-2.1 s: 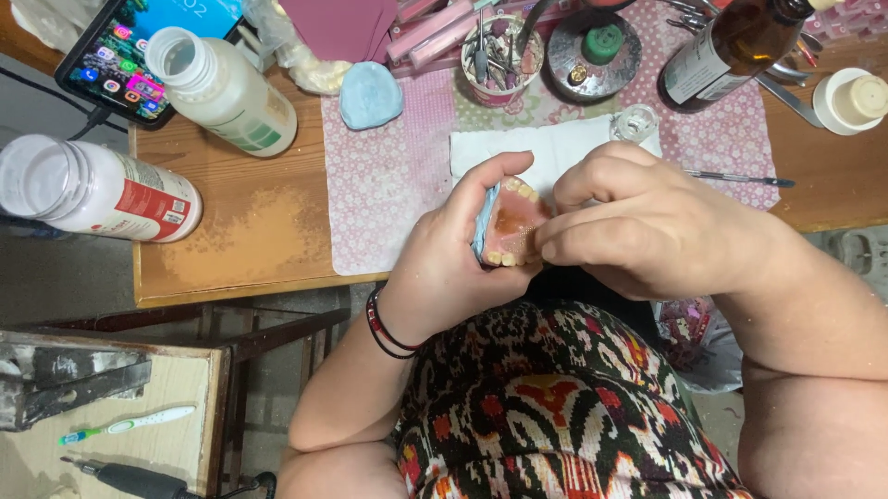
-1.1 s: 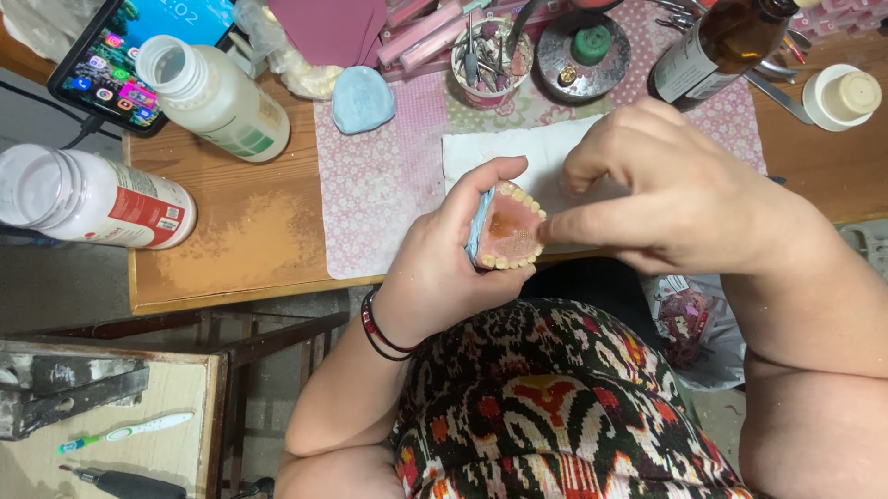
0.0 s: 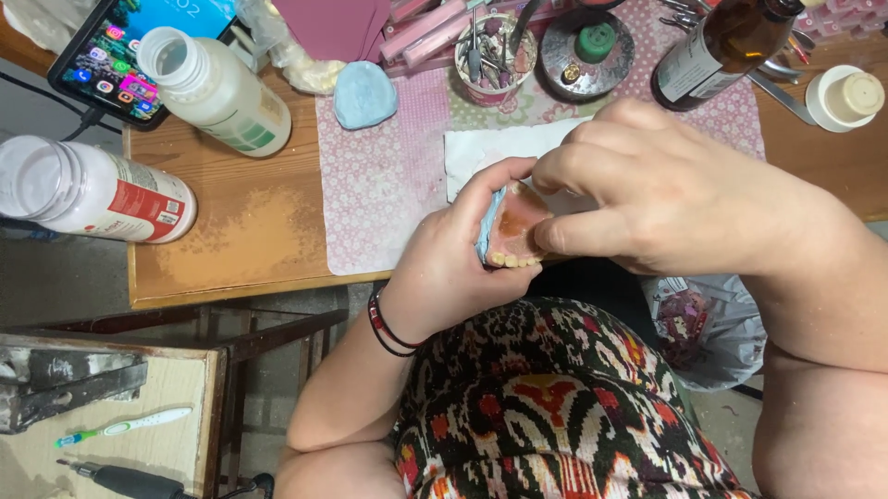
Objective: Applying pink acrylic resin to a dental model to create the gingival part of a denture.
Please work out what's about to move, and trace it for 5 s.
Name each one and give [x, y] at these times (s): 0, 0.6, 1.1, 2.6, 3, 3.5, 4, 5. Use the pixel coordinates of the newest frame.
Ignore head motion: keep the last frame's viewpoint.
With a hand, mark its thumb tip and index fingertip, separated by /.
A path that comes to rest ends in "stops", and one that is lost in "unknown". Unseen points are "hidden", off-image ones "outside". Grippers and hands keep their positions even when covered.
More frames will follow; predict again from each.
denture on blue dental model: [512, 226] [513, 228] [498, 207] [576, 267] [571, 265] [527, 194] [530, 173] [523, 170]
metal dental spatula: hidden hidden [679, 172] [699, 138] [703, 133] [872, 83] [669, 178] [745, 162]
left hand: [528, 263]/[528, 165] [532, 268]/[531, 171] [526, 249]/[503, 147] [544, 296]/[607, 236] [542, 292]/[605, 231] [537, 229]/[555, 136] [551, 203]/[539, 102] [542, 207]/[530, 109]
right hand: [555, 208]/[533, 232] [542, 231]/[532, 230] [732, 180]/[731, 175] [653, 145]/[647, 149] [682, 123]/[671, 139] outside/[878, 63] [672, 191]/[650, 178] [747, 184]/[713, 174]

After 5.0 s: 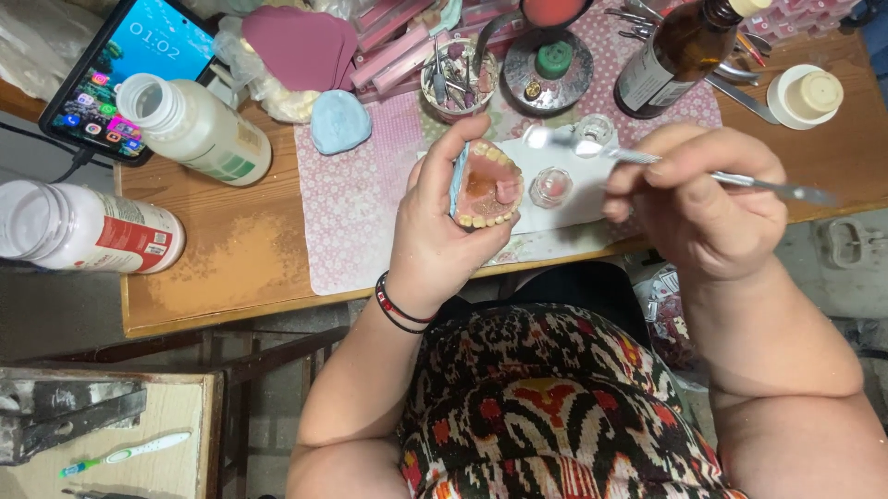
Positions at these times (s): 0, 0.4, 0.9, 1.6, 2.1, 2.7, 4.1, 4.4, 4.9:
left hand: [506, 218]/[484, 127] [500, 206]/[458, 115] [510, 204]/[485, 121] [511, 209]/[490, 127] [511, 212]/[492, 128] [509, 209]/[490, 125] [520, 209]/[491, 114] stops
right hand: [685, 188]/[654, 180] [698, 188]/[667, 186] [632, 142]/[614, 116] [603, 183]/[601, 181] [577, 193]/[575, 197] [574, 213]/[561, 209] [574, 216]/[573, 217] [558, 225]/[561, 223] [557, 225]/[554, 223]

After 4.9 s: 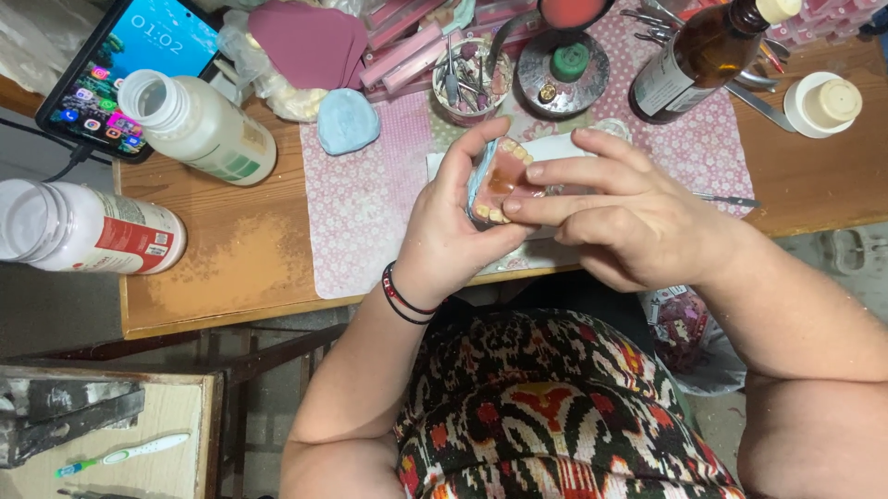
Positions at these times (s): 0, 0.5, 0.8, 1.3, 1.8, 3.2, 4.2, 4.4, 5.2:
right hand: [575, 239]/[573, 238] [585, 218]/[566, 205] [584, 213]/[561, 176] [582, 225]/[555, 187] [584, 227]/[557, 202] [604, 196]/[566, 179] [641, 157]/[626, 116] [640, 165]/[618, 118] [586, 210]/[555, 198]

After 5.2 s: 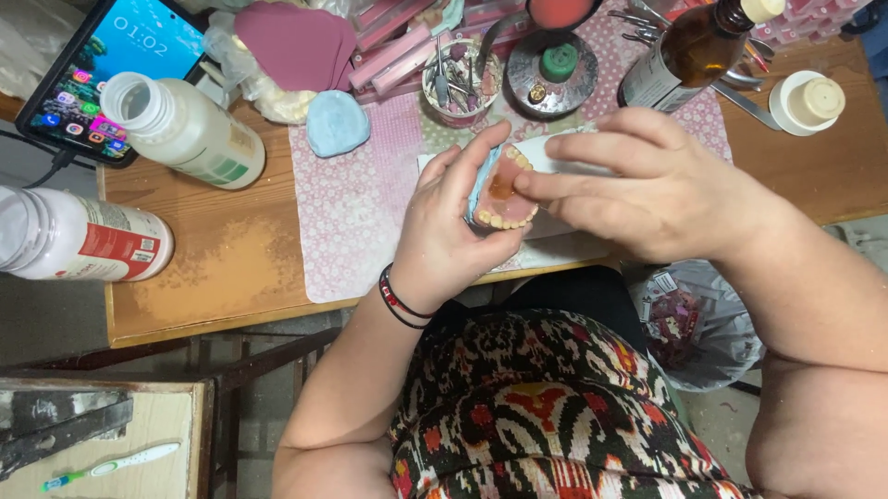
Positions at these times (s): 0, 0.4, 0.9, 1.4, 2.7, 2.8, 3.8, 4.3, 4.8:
metal dental spatula: [716, 201] [716, 201] [716, 201] [716, 201] [716, 201] [716, 201] [752, 245] [705, 261] [718, 207]
small glass dish of pink resin: [557, 195] [557, 195] [557, 195] [557, 195] [557, 195] [557, 195] [557, 198] [584, 211] [587, 208]
left hand: [518, 223]/[506, 131] [518, 223]/[506, 131] [526, 223]/[495, 129] [523, 226]/[495, 130] [509, 225]/[489, 127] [495, 223]/[481, 132] [557, 220]/[560, 184] [594, 211]/[583, 191] [613, 213]/[580, 195]
right hand: [579, 210]/[547, 199] [580, 214]/[564, 208] [572, 261]/[568, 241] [564, 247]/[551, 232] [638, 199]/[659, 155] [683, 164]/[706, 135] [702, 236]/[711, 198] [659, 247]/[644, 232] [692, 201]/[667, 202]

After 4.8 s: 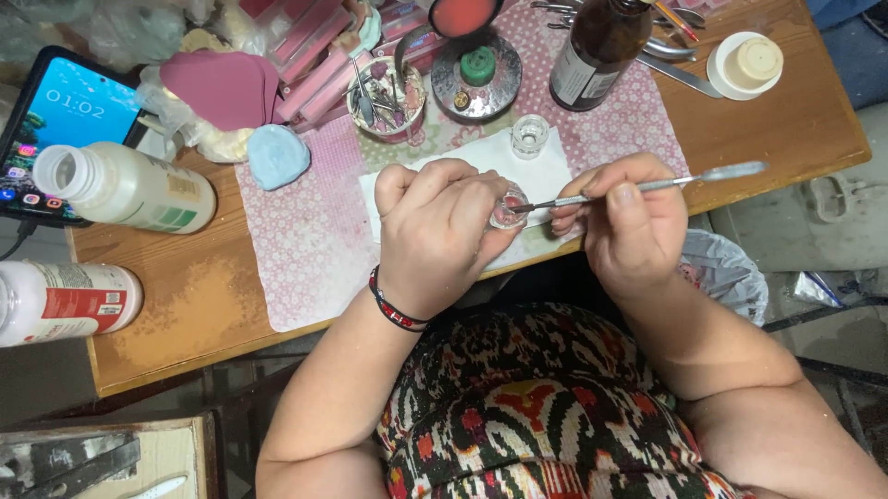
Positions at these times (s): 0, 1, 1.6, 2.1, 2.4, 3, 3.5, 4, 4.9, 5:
denture on blue dental model: hidden [400, 217] [387, 228] [397, 234] [392, 236] [401, 229] [393, 207] [428, 181] [435, 193] [434, 192]
metal dental spatula: [635, 190] [647, 157] [550, 229] [464, 313] [458, 315] [486, 295] [600, 160] [564, 159] stops
left hand: [529, 211]/[499, 196] [418, 258]/[381, 174] [408, 251]/[357, 191] [429, 270]/[353, 202] [419, 267]/[344, 207] [444, 259]/[367, 195] [433, 244]/[359, 159] [453, 219]/[394, 127] [445, 235]/[410, 138] [441, 236]/[407, 136]
right hand: [616, 186]/[595, 189] [621, 137]/[610, 134] [592, 228]/[582, 218] [528, 313]/[506, 298] [521, 320]/[496, 297] [573, 289]/[539, 279] [652, 169]/[634, 175] [544, 149]/[542, 123] [493, 234]/[506, 234] [501, 231]/[523, 234]

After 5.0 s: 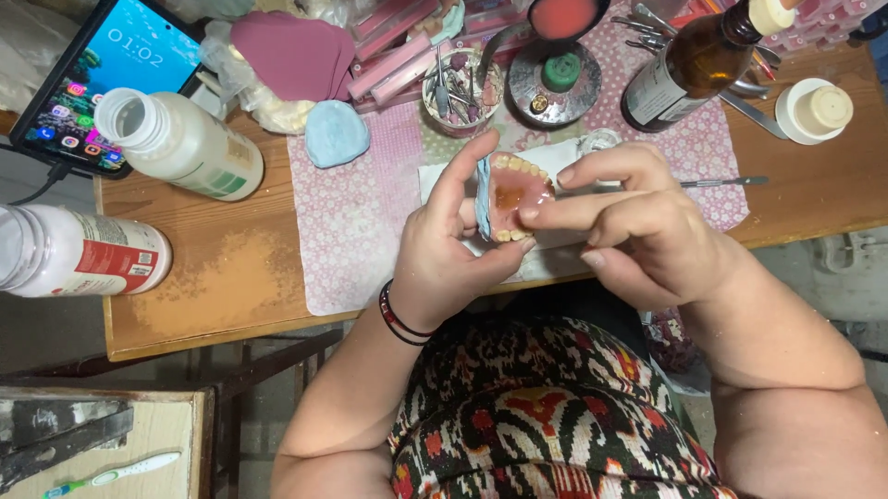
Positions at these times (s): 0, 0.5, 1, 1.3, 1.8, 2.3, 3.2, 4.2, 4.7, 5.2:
right hand: [589, 246]/[608, 252] [572, 255]/[580, 242] [589, 248]/[601, 236] [580, 246]/[585, 239] [576, 255]/[581, 244] [573, 254]/[575, 252] [566, 259]/[567, 244] [622, 231]/[629, 233] [586, 241]/[588, 239] [577, 256]/[579, 242]

